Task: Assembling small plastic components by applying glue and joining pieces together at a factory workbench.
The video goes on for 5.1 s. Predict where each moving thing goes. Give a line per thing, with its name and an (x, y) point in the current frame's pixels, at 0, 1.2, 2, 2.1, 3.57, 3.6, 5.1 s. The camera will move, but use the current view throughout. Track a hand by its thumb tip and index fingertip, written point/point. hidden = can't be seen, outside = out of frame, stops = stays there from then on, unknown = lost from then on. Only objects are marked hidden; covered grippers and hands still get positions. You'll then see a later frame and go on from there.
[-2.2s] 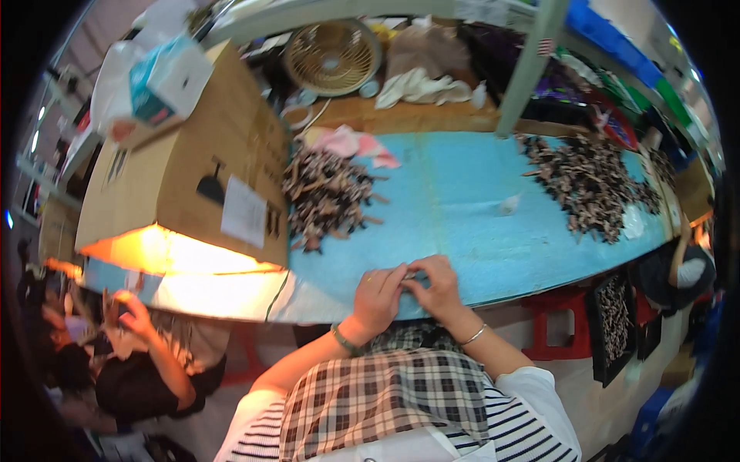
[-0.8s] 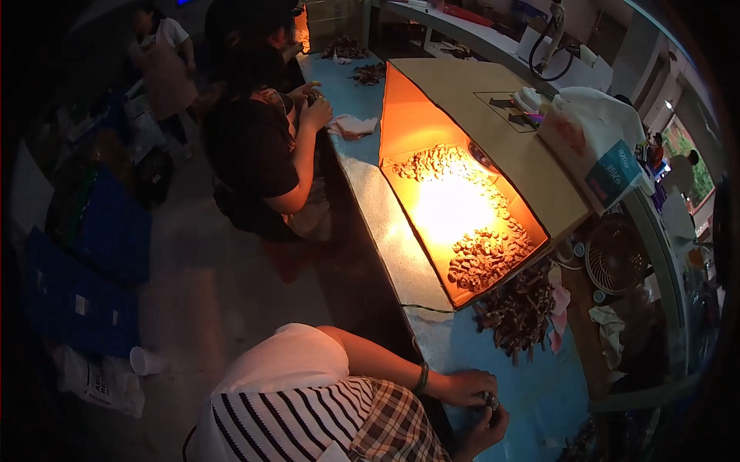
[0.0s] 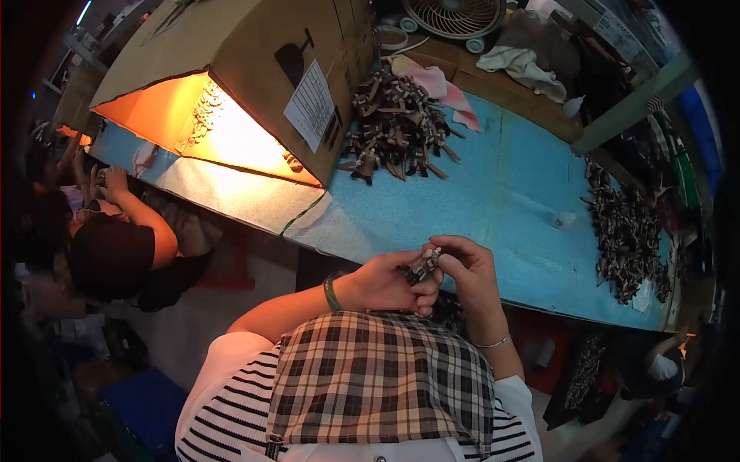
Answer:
small brown and black plastic figurine: (422, 267) (419, 300) (438, 286) (442, 283) (444, 278) (446, 279) (417, 266)
left hand: (418, 249)/(436, 277) (426, 286)/(420, 312) (438, 277)/(434, 295) (437, 276)/(433, 291) (440, 257)/(441, 272) (438, 257)/(439, 273) (416, 252)/(417, 252)
right hand: (439, 257)/(431, 241) (429, 303)/(429, 288) (438, 279)/(437, 276) (438, 279)/(436, 275) (434, 275)/(432, 269) (434, 274)/(432, 269) (431, 255)/(428, 245)

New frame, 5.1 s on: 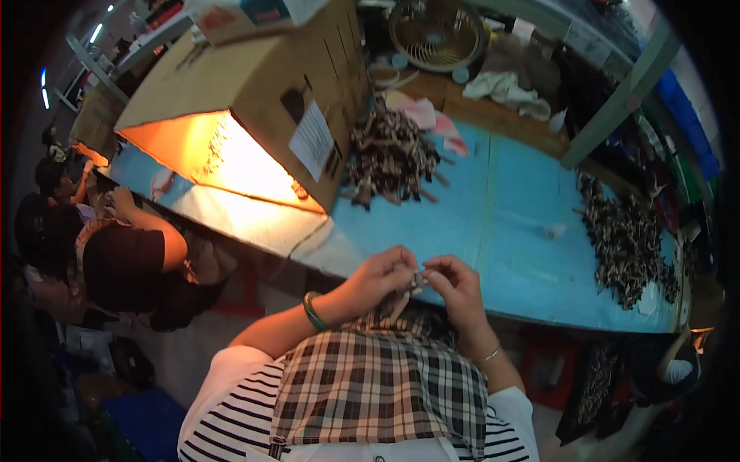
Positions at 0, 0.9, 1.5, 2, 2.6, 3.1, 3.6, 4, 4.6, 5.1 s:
small brown and black plastic figurine: (414, 284) (415, 295) (419, 306) (415, 309) (417, 308) (424, 302) (420, 299) (423, 297) (424, 297) (412, 280)
left hand: (412, 270)/(414, 271) (413, 278)/(416, 266) (404, 297)/(423, 289) (412, 317)/(416, 310) (414, 320)/(416, 310) (415, 304)/(418, 293) (409, 308)/(414, 300) (410, 307)/(417, 298) (413, 296)/(417, 289) (416, 287)/(412, 270)
right hand: (427, 274)/(424, 265) (423, 297)/(416, 280) (425, 305)/(416, 293) (415, 319)/(412, 304) (415, 320)/(414, 306) (429, 313)/(429, 292) (423, 314)/(430, 308) (425, 312)/(432, 307) (423, 310)/(426, 286) (425, 289)/(429, 267)

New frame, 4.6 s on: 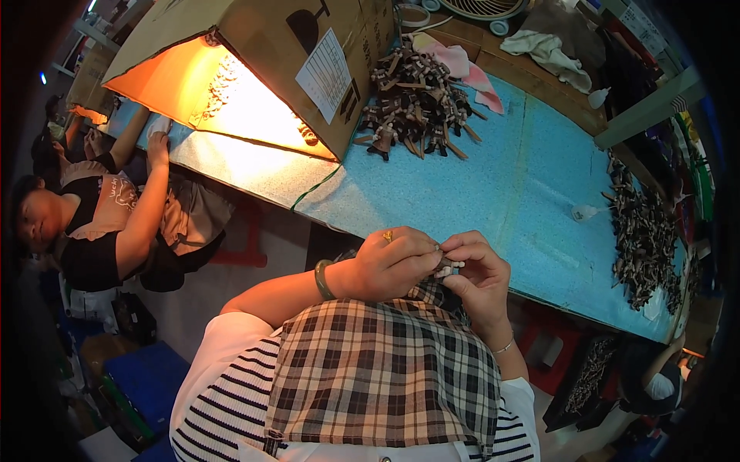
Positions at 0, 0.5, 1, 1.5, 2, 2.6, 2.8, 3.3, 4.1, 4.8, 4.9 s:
small brown and black plastic figurine: (444, 267) (431, 244) (435, 244) (439, 249) (439, 242) (427, 250) (429, 254) (433, 260) (384, 108) hidden hidden
small white glue bottle with needle tip: (584, 213) (584, 213) (584, 213) (584, 213) (584, 213) (584, 213) (584, 213) (584, 213) (584, 213) (596, 250) (598, 268)
left hand: (431, 264)/(437, 257) (435, 253)/(431, 233) (440, 253)/(436, 233) (438, 258)/(437, 244) (438, 248)/(438, 239) (432, 232)/(439, 247) (434, 236)/(439, 249) (436, 244)/(440, 250) (390, 126)/(375, 95) (562, 196)/(580, 179) (590, 204)/(608, 183)
right hand: (442, 282)/(448, 255) (445, 257)/(451, 231) (450, 252)/(454, 227) (453, 254)/(456, 234) (459, 241)/(455, 229) (450, 250)/(449, 234) (446, 259)/(448, 240) (445, 263)/(451, 245) (487, 242)/(493, 229) (583, 245)/(589, 238) (588, 259)/(594, 253)

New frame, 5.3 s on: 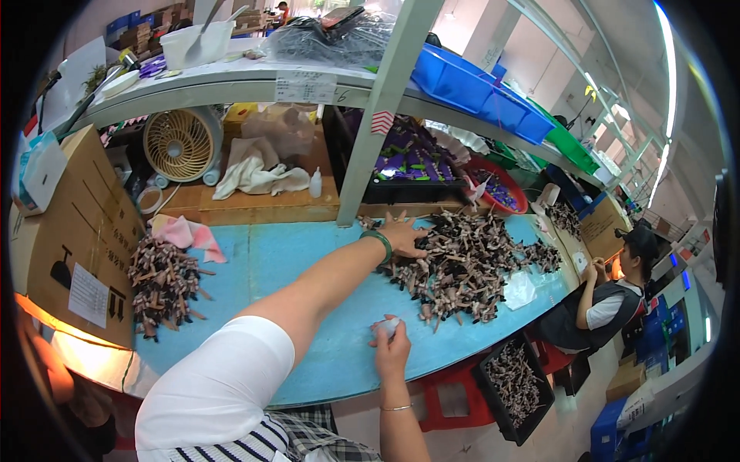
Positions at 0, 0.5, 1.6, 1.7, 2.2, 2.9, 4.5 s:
small white glue bottle with needle tip: (386, 329) (390, 323) (392, 323) (392, 323) (266, 355) (208, 417) (206, 422)
bunch of brown and black plastic figurines: (409, 253) (372, 279) (290, 315) stops
small brown and black plastic figurine: (369, 222) (369, 222) (332, 230) (310, 241) (210, 367) (191, 383) hidden
left hand: (425, 257)/(426, 232) (385, 282)/(386, 259) (321, 242)/(321, 237) (309, 249)/(314, 244) (208, 370)/(214, 351) (198, 391)/(188, 378) unknown
right hand: (382, 327)/(386, 317) (383, 320)/(387, 311) (384, 321)/(387, 312) (387, 322)/(389, 311) (269, 364)/(263, 347) (224, 418)/(226, 402) (228, 423)/(221, 413)

